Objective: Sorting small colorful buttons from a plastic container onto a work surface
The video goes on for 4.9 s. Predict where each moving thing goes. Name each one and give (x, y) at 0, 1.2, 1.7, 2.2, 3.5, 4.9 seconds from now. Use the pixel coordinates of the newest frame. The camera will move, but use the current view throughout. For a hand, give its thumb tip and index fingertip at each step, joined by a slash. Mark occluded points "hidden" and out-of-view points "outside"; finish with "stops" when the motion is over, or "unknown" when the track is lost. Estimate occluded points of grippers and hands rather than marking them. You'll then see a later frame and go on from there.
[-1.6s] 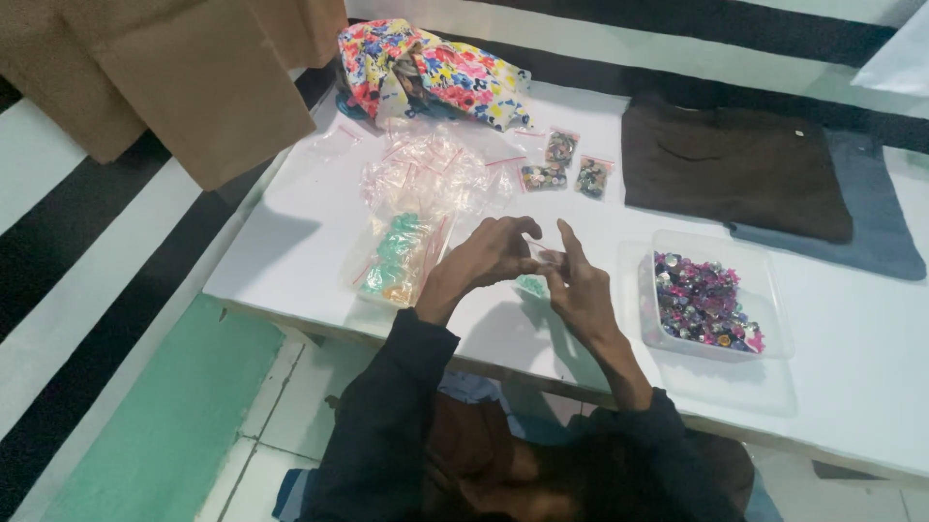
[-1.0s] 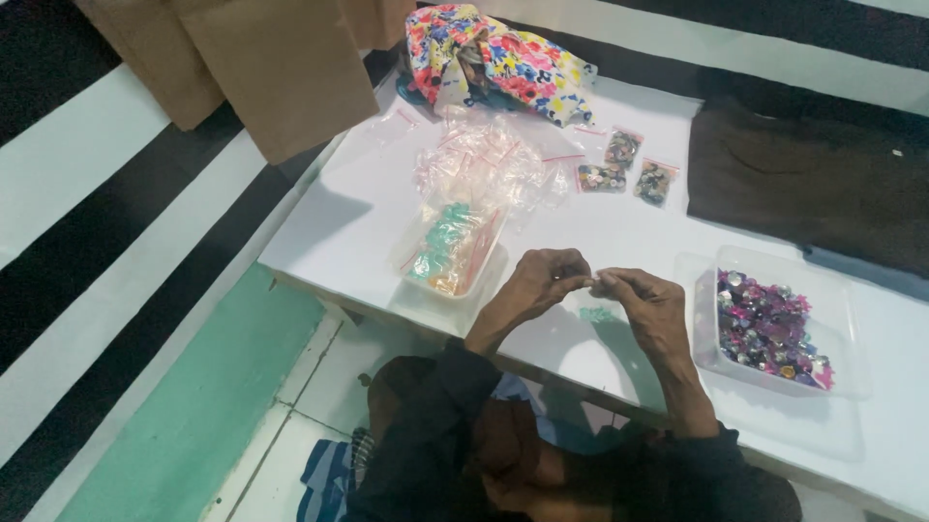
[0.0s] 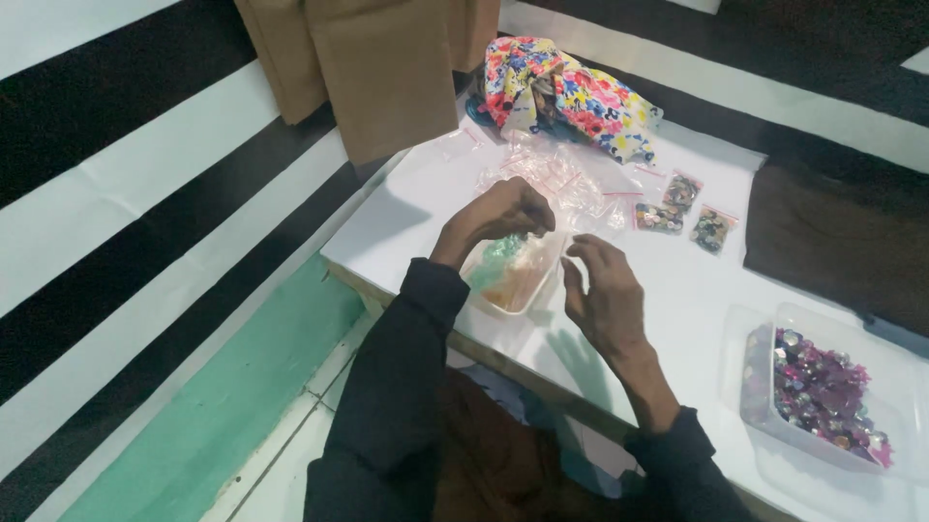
left hand: (544, 234)/(554, 232) (499, 260)/(504, 243) (532, 225)/(533, 212) (808, 398)/(828, 395) (808, 381)/(871, 360) (799, 369)/(855, 339)
right hand: (565, 260)/(569, 252) (531, 280)/(516, 252) (548, 271)/(557, 239) (886, 411)/(850, 396) (882, 388)/(853, 376) (863, 412)/(830, 396)

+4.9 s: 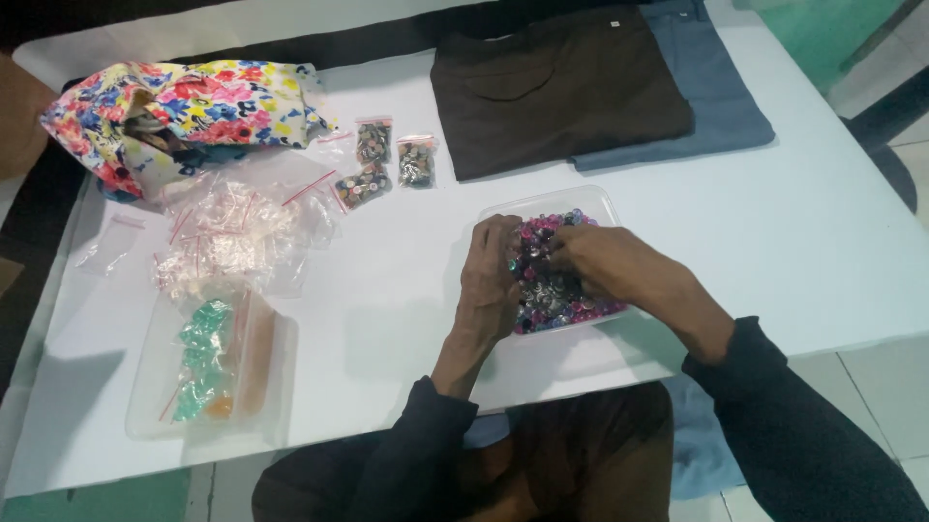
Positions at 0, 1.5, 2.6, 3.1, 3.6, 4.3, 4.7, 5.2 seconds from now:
left hand: (509, 273)/(523, 222) (505, 252)/(508, 234) (525, 281)/(522, 275) (543, 247)/(549, 240) (556, 262)/(550, 241) (544, 251)/(545, 243) stops
right hand: (580, 271)/(557, 269) (544, 291)/(545, 281) (556, 273)/(548, 266) (558, 247)/(548, 232) (556, 252)/(552, 233) (556, 251)/(543, 227) (557, 250)/(546, 226) (557, 243)/(547, 230)

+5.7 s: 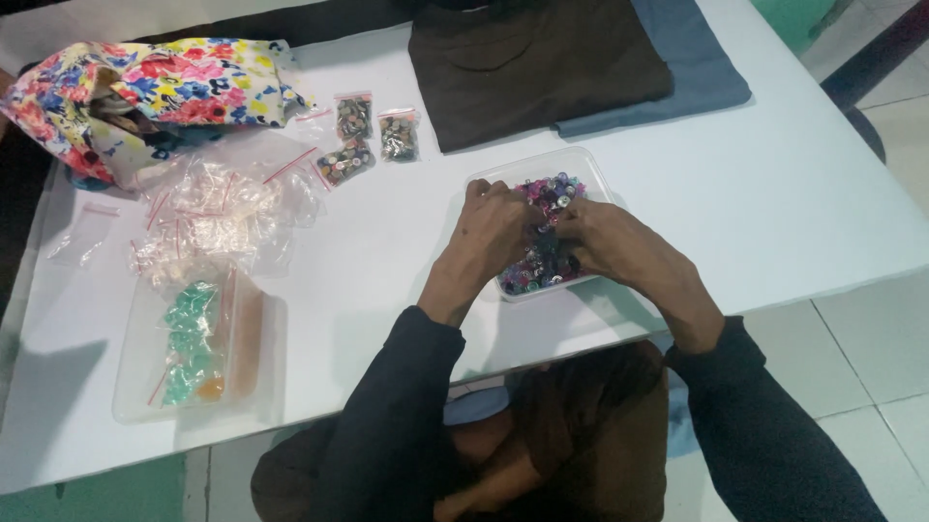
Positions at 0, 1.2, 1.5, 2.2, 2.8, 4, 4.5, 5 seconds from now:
few mint green buttons: hidden (559, 210) (563, 208) (562, 200) (444, 252) (397, 287) (388, 290) (397, 288)
left hand: (522, 238)/(543, 225) (551, 222)/(560, 208) (548, 219)/(555, 181) (550, 209)/(559, 193) (431, 262)/(419, 249) (373, 302)/(374, 288) (378, 303)/(372, 288) (497, 271)/(507, 268)
right hand: (573, 245)/(552, 239) (568, 216)/(557, 200) (568, 214)/(560, 196) (563, 217)/(556, 195) (431, 268)/(412, 268) (374, 303)/(375, 281) (371, 311)/(363, 289) (563, 256)/(536, 244)

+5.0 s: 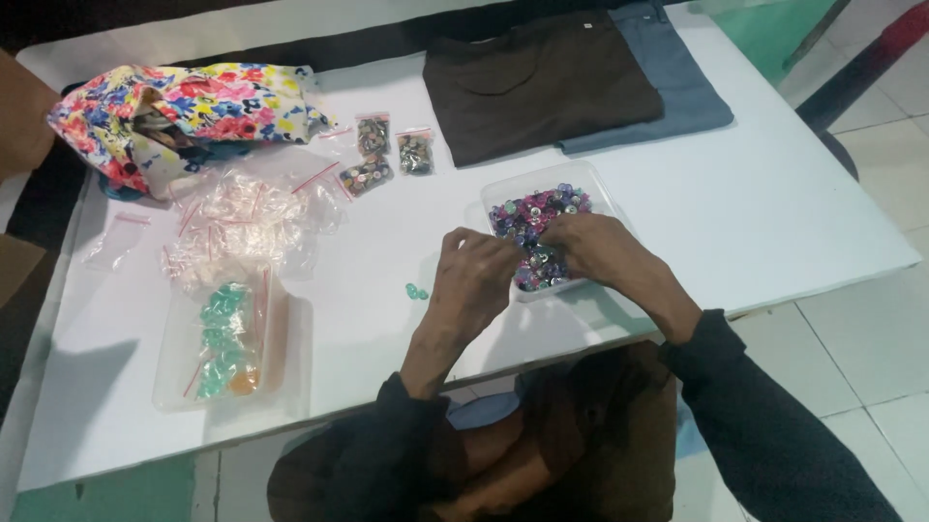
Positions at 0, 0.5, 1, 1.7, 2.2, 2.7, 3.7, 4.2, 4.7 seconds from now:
few mint green buttons: hidden hidden hidden hidden (538, 222) (516, 223) (403, 297) stops
left hand: (514, 264)/(523, 261) (509, 239)/(520, 203) (519, 233)/(525, 217) (522, 215)/(529, 207) (530, 226)/(537, 216) (517, 228)/(515, 219) (403, 307)/(393, 292) (403, 307)/(395, 292) (482, 268)/(483, 254)
right hand: (572, 253)/(547, 243) (536, 251)/(531, 246) (547, 211)/(541, 208) (542, 259)/(538, 249) (542, 224)/(530, 215) (520, 222)/(516, 205) (415, 298)/(417, 277) (416, 303)/(421, 274) (524, 248)/(517, 233)

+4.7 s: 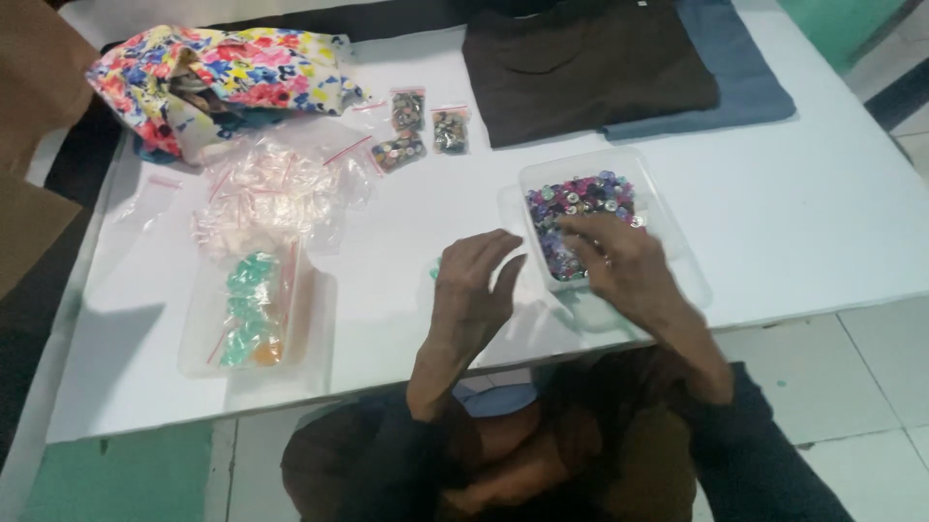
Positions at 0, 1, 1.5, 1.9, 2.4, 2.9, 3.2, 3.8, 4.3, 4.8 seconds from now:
left hand: (520, 258)/(522, 243) (551, 250)/(577, 219) (556, 242)/(573, 233) (562, 236)/(579, 219) (574, 224)/(578, 203) (564, 213)/(576, 207) (555, 212)/(562, 206) stops
right hand: (566, 240)/(560, 223) (626, 206)/(585, 204) (592, 208)/(579, 195) (596, 203)/(579, 198) (585, 213)/(577, 204) (593, 218)/(577, 211) (608, 234)/(594, 236) (618, 207)/(603, 207) (604, 200)/(597, 198) (615, 215)/(615, 204)

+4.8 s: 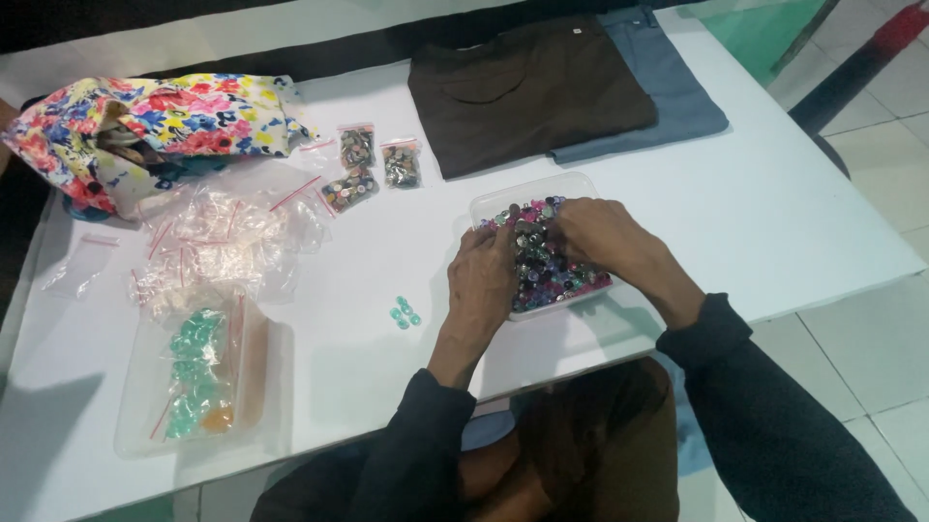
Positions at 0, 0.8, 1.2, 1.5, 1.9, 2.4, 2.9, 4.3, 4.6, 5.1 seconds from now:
few mint green buttons: hidden hidden hidden hidden (525, 234) (419, 311) (390, 337) hidden hidden hidden
empty clear zip bag: hidden hidden hidden hidden hidden hidden hidden (320, 333) (271, 303) (281, 317)
left hand: (507, 251)/(509, 240) (511, 246)/(512, 240) (514, 246)/(517, 236) (518, 248)/(520, 235) (518, 243)/(517, 240) (395, 299)/(384, 292) (391, 349)/(381, 327) (298, 339)/(302, 316) (280, 324)/(258, 308) (275, 341)/(261, 310)
right hand: (568, 242)/(567, 231) (551, 254)/(545, 250) (548, 224)/(543, 211) (535, 238)/(527, 223) (525, 241)/(518, 220) (424, 316)/(416, 310) (399, 345)/(395, 324) (353, 340)/(349, 318) (286, 304)/(262, 279) (292, 299)/(289, 294)

